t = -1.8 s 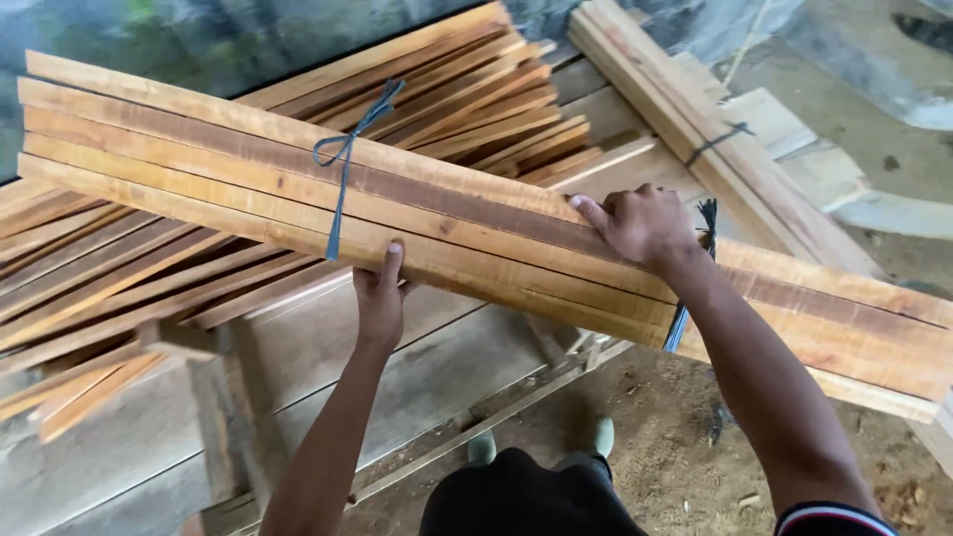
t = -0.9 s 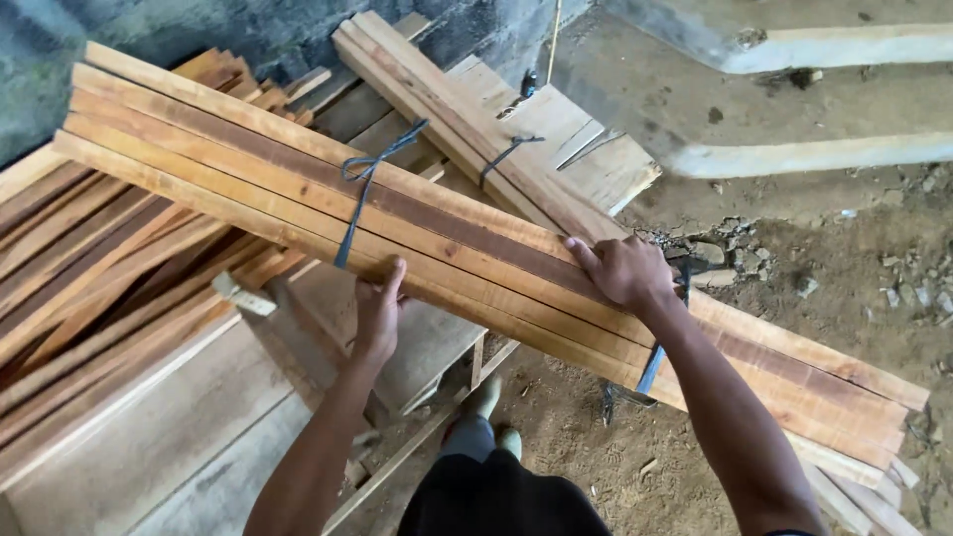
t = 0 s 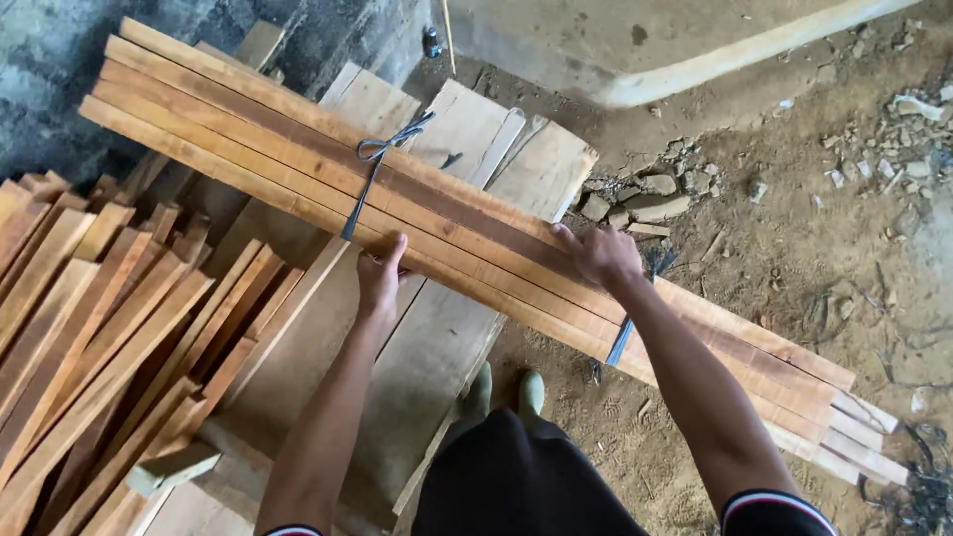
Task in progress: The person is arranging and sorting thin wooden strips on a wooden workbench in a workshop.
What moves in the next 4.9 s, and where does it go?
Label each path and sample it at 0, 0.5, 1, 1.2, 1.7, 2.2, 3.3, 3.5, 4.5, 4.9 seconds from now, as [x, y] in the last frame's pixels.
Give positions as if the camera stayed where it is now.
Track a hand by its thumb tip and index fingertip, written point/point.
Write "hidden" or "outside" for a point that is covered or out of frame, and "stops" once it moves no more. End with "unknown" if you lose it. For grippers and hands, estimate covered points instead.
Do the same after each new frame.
tied bundle of wooden strips: [484, 253] [488, 247] [488, 230] [492, 227] [484, 218] [489, 207] [472, 199] [472, 196] [468, 223] [466, 237]
left hand: [404, 231]/[380, 242] [412, 235]/[375, 223] [418, 227]/[413, 230] [424, 223]/[419, 223] [422, 218]/[417, 214] [422, 197]/[418, 208] [479, 241]/[468, 250] [476, 239]/[465, 249] [460, 240]/[427, 201] [466, 246]/[431, 210]
right hand: [557, 234]/[581, 266] [546, 229]/[563, 251] [552, 222]/[574, 242] [554, 215]/[576, 242] [559, 208]/[581, 238] [575, 212]/[580, 208] [578, 215]/[606, 247] [577, 214]/[603, 245] [486, 240]/[514, 202] [485, 246]/[511, 204]

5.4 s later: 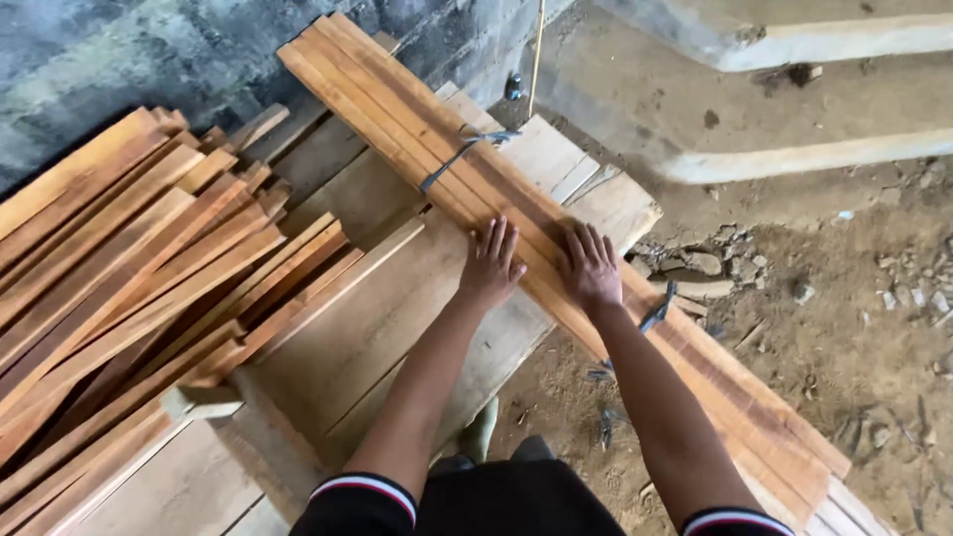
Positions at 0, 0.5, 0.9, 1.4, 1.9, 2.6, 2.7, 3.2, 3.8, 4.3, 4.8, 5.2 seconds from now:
tied bundle of wooden strips: [533, 246] [524, 216] [409, 96] stops
left hand: [523, 268]/[515, 228] [512, 288]/[503, 264] [493, 326]/[475, 294] [354, 490]/[318, 456] outside outside outside outside outside outside outside outside
right hand: [551, 253]/[564, 223] [545, 286]/[559, 251] [538, 328]/[550, 291] [435, 414]/[434, 365] [296, 457]/[294, 400] [328, 412]/[326, 354] [316, 411]/[323, 359] [318, 404]/[321, 349] [309, 394]/[325, 348] [307, 393]/[312, 351] [298, 394]/[304, 353] [299, 393]/[301, 351]

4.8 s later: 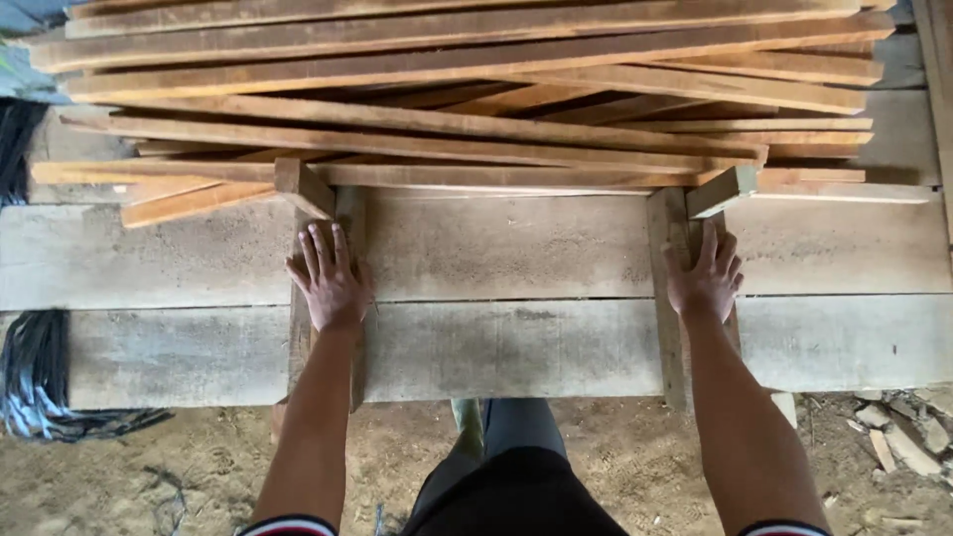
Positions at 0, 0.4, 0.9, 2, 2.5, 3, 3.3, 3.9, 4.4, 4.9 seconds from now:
pale thin wooden strip: outside outside outside outside outside outside outside outside [507, 100] [475, 233]
left hand: [360, 263]/[336, 225] [360, 266]/[336, 226] [356, 262]/[343, 226] [397, 173]/[388, 178] [346, 15]/[350, 3] outside outside [372, 26]/outside [402, 113]/[370, 72] [394, 240]/[364, 224]
right hand: [663, 249]/[708, 223] [665, 249]/[711, 221] [664, 248]/[684, 225] [647, 149]/[658, 161] [646, 0]/outside outside outside [634, 14]/outside [651, 130]/[703, 96] [637, 244]/[667, 222]

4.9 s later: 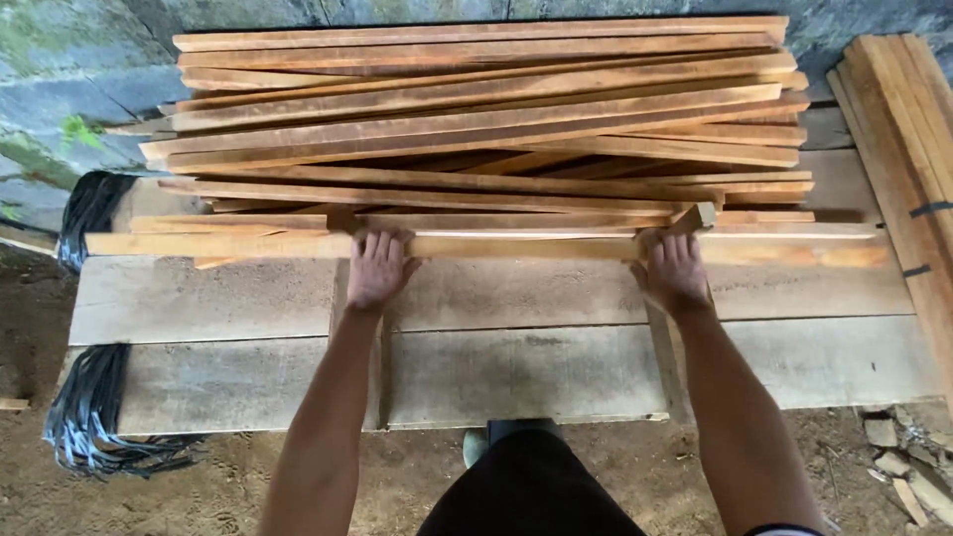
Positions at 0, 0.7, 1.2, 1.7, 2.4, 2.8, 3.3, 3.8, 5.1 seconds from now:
pale thin wooden strip: [491, 247] [507, 264] [518, 259] [515, 261] [513, 265] [504, 274] [504, 266] [511, 277] [508, 265]
left hand: [423, 257]/[399, 243] [436, 280]/[429, 254] [448, 260]/[435, 252] [450, 260]/[438, 254] [442, 258]/[431, 256] [513, 274]/[504, 267] [494, 276]/[489, 248] [441, 286]/[428, 273] [435, 284]/[425, 262]
right hand: [628, 259]/[651, 237] [618, 275]/[617, 245] [608, 261]/[613, 244] [599, 257]/[608, 244] [618, 255]/[616, 251] [567, 273]/[569, 272] [563, 275]/[562, 248] [597, 285]/[611, 264] [596, 267]/[609, 252]

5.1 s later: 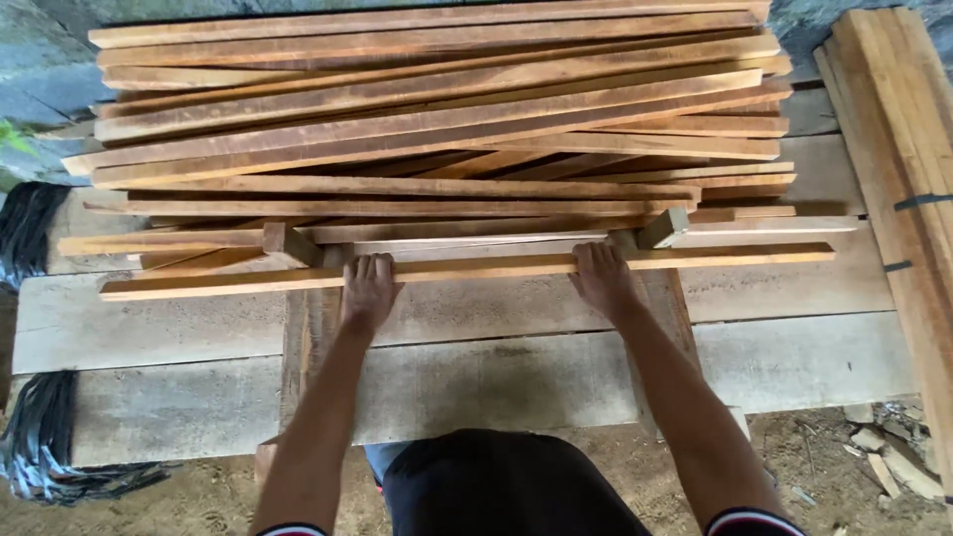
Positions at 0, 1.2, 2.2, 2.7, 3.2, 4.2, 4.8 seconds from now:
brown thin wooden strip: [439, 188] [439, 188] [439, 188] [445, 184] [440, 186] [446, 193] [394, 212]
left hand: [401, 288]/[387, 266] [451, 267]/[453, 265] [391, 271]/[381, 273] [376, 200]/[361, 183] [374, 204]/[360, 177] [365, 214]/[346, 185] [343, 239]/[314, 216]
right hand: [564, 268]/[577, 252] [497, 270]/[501, 259] [577, 253]/[590, 263] [568, 198]/[574, 174] [547, 209]/[567, 191] [603, 200]/[609, 163] [611, 234]/[634, 196]

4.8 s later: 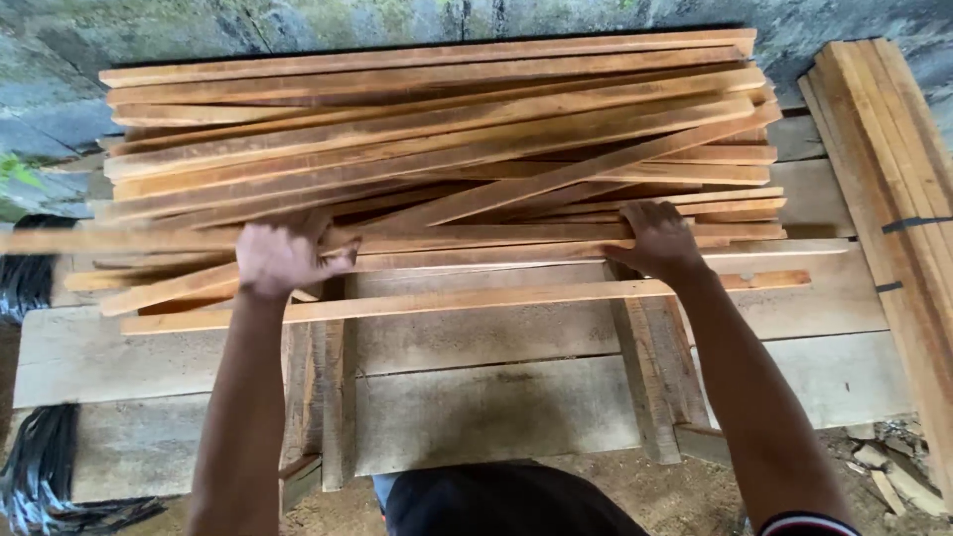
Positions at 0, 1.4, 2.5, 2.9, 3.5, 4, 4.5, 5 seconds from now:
brown thin wooden strip: [387, 238] [491, 289] [496, 296] [496, 293] [499, 295] [485, 299] [489, 300] [481, 289]
left hand: [336, 265]/[307, 242] [402, 314]/[386, 288] [362, 318]/[355, 299] [403, 318]/[388, 298] [426, 319]/[416, 295] [428, 323]/[421, 300] [429, 323]/[423, 299] [435, 314]/[426, 288]
right hand: [602, 253]/[623, 215] [570, 297]/[573, 270] [590, 300]/[594, 276] [559, 303]/[573, 282] [532, 312]/[552, 293] [536, 321]/[558, 306] [536, 317]/[559, 302] [538, 268]/[546, 271]

